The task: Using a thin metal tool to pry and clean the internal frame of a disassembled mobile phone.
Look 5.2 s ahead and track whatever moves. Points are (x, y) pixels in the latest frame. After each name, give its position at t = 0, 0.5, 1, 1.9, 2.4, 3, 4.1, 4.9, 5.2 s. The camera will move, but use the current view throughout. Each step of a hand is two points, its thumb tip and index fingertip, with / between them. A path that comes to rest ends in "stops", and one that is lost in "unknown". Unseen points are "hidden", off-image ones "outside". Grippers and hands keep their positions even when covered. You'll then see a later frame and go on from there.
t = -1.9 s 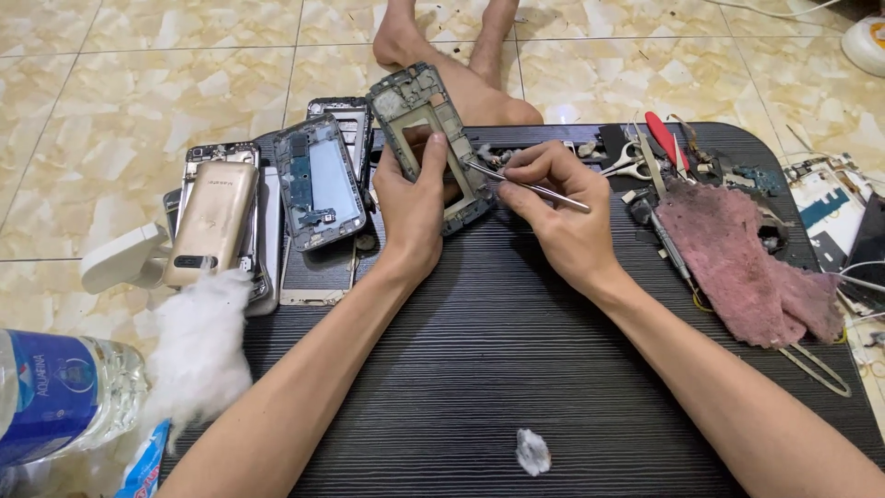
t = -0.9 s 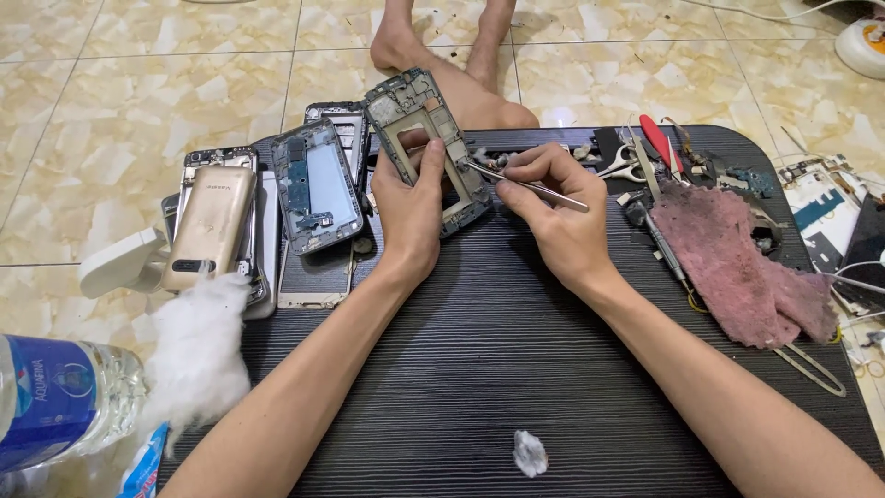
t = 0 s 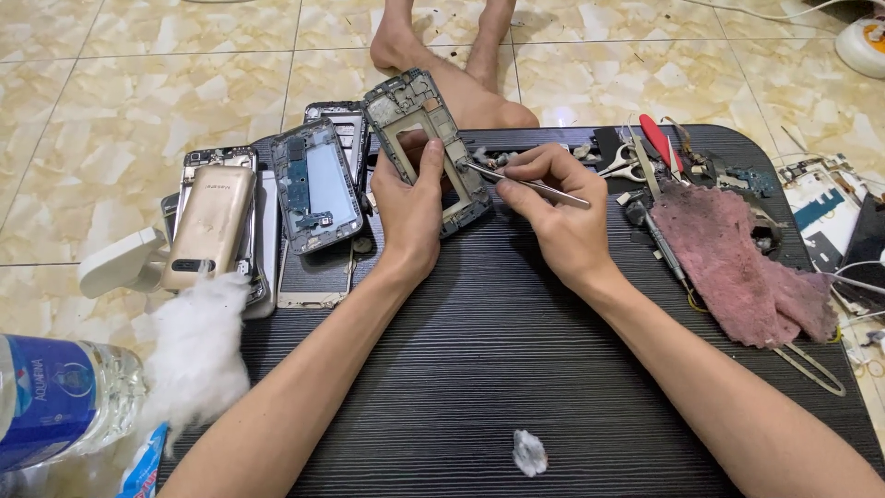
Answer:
grey phone internal frame: (426, 152) (426, 153) (424, 150) (414, 145) (405, 147) (404, 146) (402, 148) (403, 144) (403, 137)
metal tweezers: (528, 185) (526, 189) (544, 174) (537, 181) (547, 178) (519, 207) (528, 194) stops
left hand: (437, 141)/(429, 134) (434, 142)/(427, 135) (431, 143)/(421, 134) (421, 134)/(410, 129) (409, 133)/(398, 128) (412, 132)/(401, 127) (420, 132)/(426, 129) (426, 132)/(425, 122) (467, 161)/(429, 116)
right hand: (502, 184)/(511, 180) (497, 189)/(507, 184) (518, 171)/(529, 169) (512, 181)/(520, 172) (522, 174)/(529, 173) (490, 200)/(497, 204) (501, 192)/(508, 188) stops

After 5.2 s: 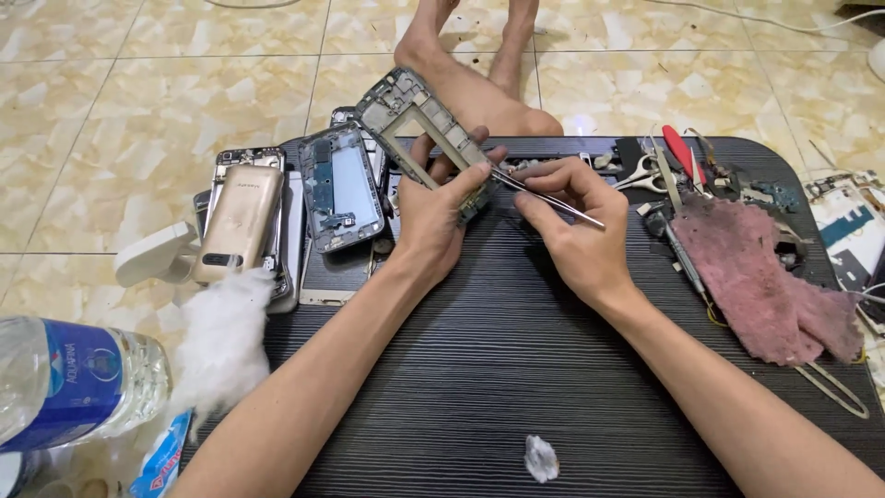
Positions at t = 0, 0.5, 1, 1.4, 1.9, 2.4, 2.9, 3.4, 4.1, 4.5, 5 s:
metal tweezers: (548, 199) (542, 198) (551, 194) (562, 190) (559, 189) (525, 227) (529, 221) (530, 221) (556, 197) (561, 200) (506, 229)
left hand: (487, 167)/(451, 122) (469, 155)/(447, 123) (450, 139)/(450, 123) (450, 137)/(455, 122) (442, 146)/(441, 126) (441, 142)/(439, 122) (442, 143)/(442, 123) (445, 138)/(450, 115) (429, 134)/(430, 126) stops
right hand: (516, 197)/(527, 189) (514, 196)/(524, 192) (524, 188)/(533, 187) (533, 187)/(545, 186) (527, 184)/(539, 185) (491, 220)/(500, 223) (499, 215)/(506, 218) (498, 215)/(507, 216) (531, 188)/(541, 185) (528, 185)/(542, 177) (475, 214)/(484, 220)

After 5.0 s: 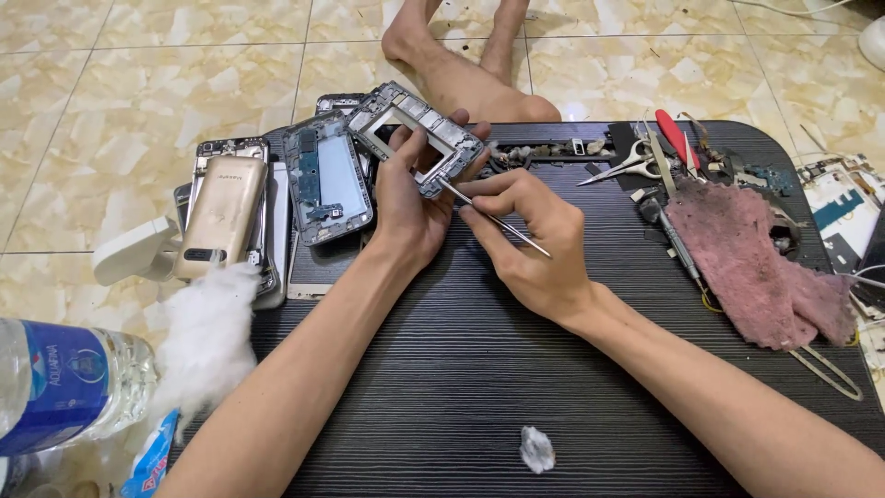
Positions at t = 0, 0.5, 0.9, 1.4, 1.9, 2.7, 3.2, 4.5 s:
metal tweezers: (496, 219) (488, 223) (494, 222) (489, 227) stops
right hand: (465, 204)/(473, 210) (457, 207)/(467, 216) (464, 204)/(475, 213) (460, 210)/(469, 221) (449, 219)/(461, 230) (448, 207)/(468, 214) (448, 210)/(469, 225) (451, 208)/(471, 223)

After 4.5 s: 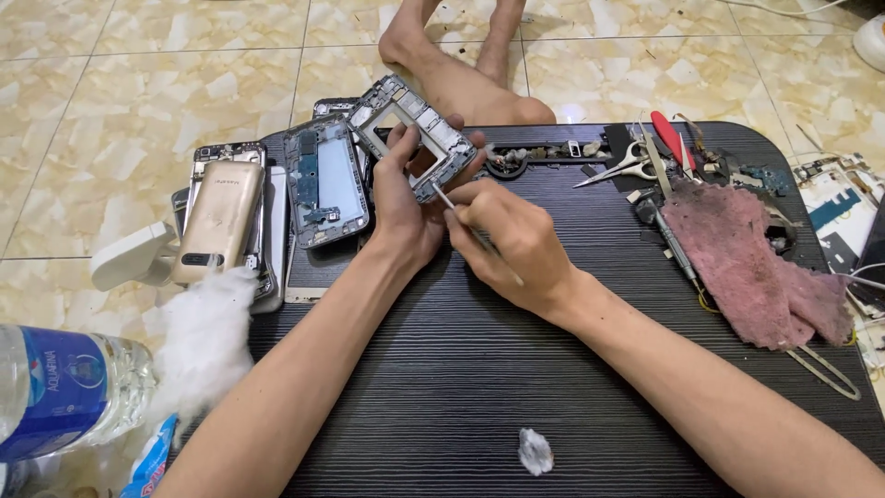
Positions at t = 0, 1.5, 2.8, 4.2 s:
grey phone internal frame: (411, 137) (405, 135) (485, 142) (497, 146)
metal tweezers: (478, 234) (485, 237) (531, 206) (508, 242)
left hand: (409, 125)/(414, 118) (376, 112)/(447, 136) (474, 187)/(484, 169) (467, 195)/(489, 173)
right hand: (443, 210)/(463, 224) (446, 212)/(459, 222) (491, 174)/(502, 168) (465, 209)/(479, 222)

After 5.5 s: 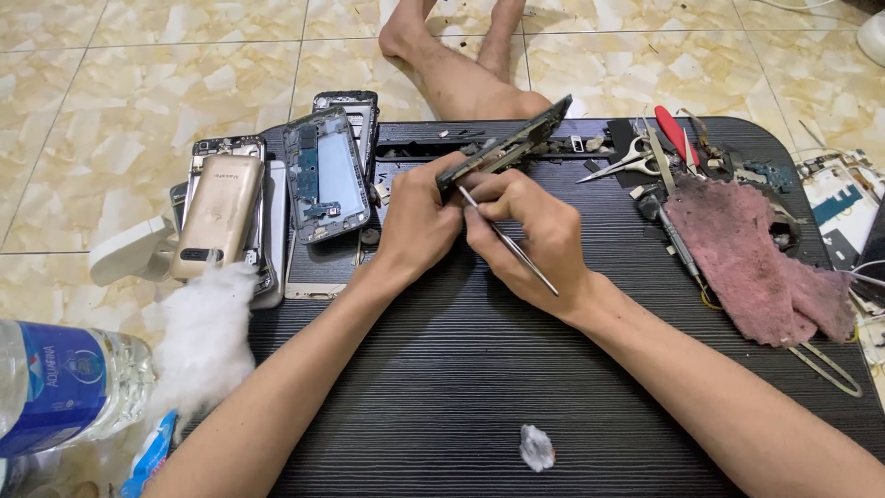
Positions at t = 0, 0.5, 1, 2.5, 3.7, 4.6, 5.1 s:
metal tweezers: (507, 239) (511, 235) (506, 236) (508, 232) (521, 222) (536, 227) (527, 230)
left hand: (461, 192)/(479, 197) (462, 191)/(476, 203) (462, 193)/(475, 203) (469, 187)/(491, 191) (470, 184)/(489, 144) (466, 183)/(498, 146) (466, 185)/(496, 147)
right hand: (463, 203)/(479, 216) (472, 197)/(486, 212) (466, 198)/(481, 212) (467, 195)/(483, 211) (481, 186)/(495, 200) (492, 188)/(505, 200) (485, 190)/(498, 204)

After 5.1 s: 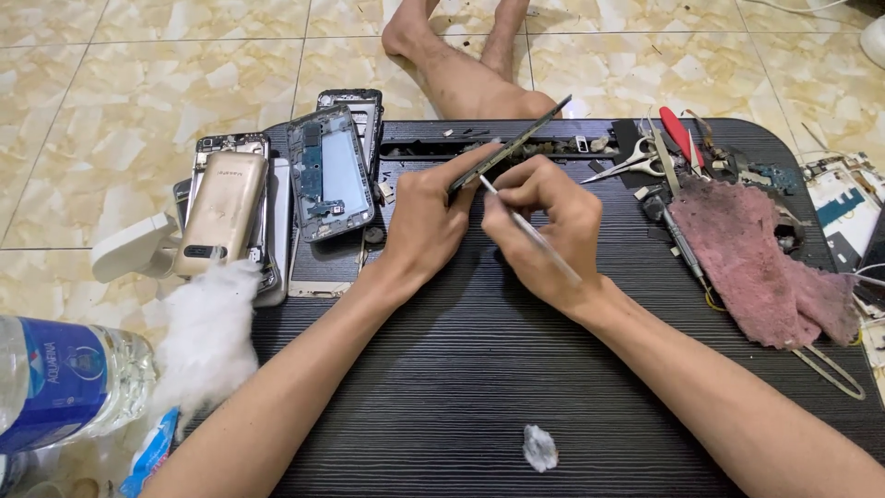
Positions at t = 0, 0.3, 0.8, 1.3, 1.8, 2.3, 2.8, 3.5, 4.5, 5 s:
grey phone internal frame: (509, 145) (507, 145) (509, 144) (508, 145) (509, 143) (501, 138) (467, 118) (501, 133) (516, 145) (519, 149)
metal tweezers: (530, 228) (528, 230) (523, 237) (531, 229) (529, 233) (543, 213) (566, 189) hidden hidden hidden
left hand: (468, 183)/(499, 145) (468, 182)/(500, 144) (469, 186)/(500, 147) (470, 184)/(499, 145) (470, 186)/(499, 145) (467, 178)/(491, 143) (452, 166)/(469, 148) (476, 186)/(482, 179) (481, 202)/(485, 189) (482, 200)/(491, 193)
right hand: (488, 188)/(500, 202) (487, 193)/(500, 203) (478, 200)/(492, 212) (490, 192)/(503, 202) (485, 196)/(497, 206) (514, 171)/(524, 179) (577, 162)/(556, 172) (522, 175)/(524, 172) (503, 183)/(523, 168) (489, 191)/(523, 170)

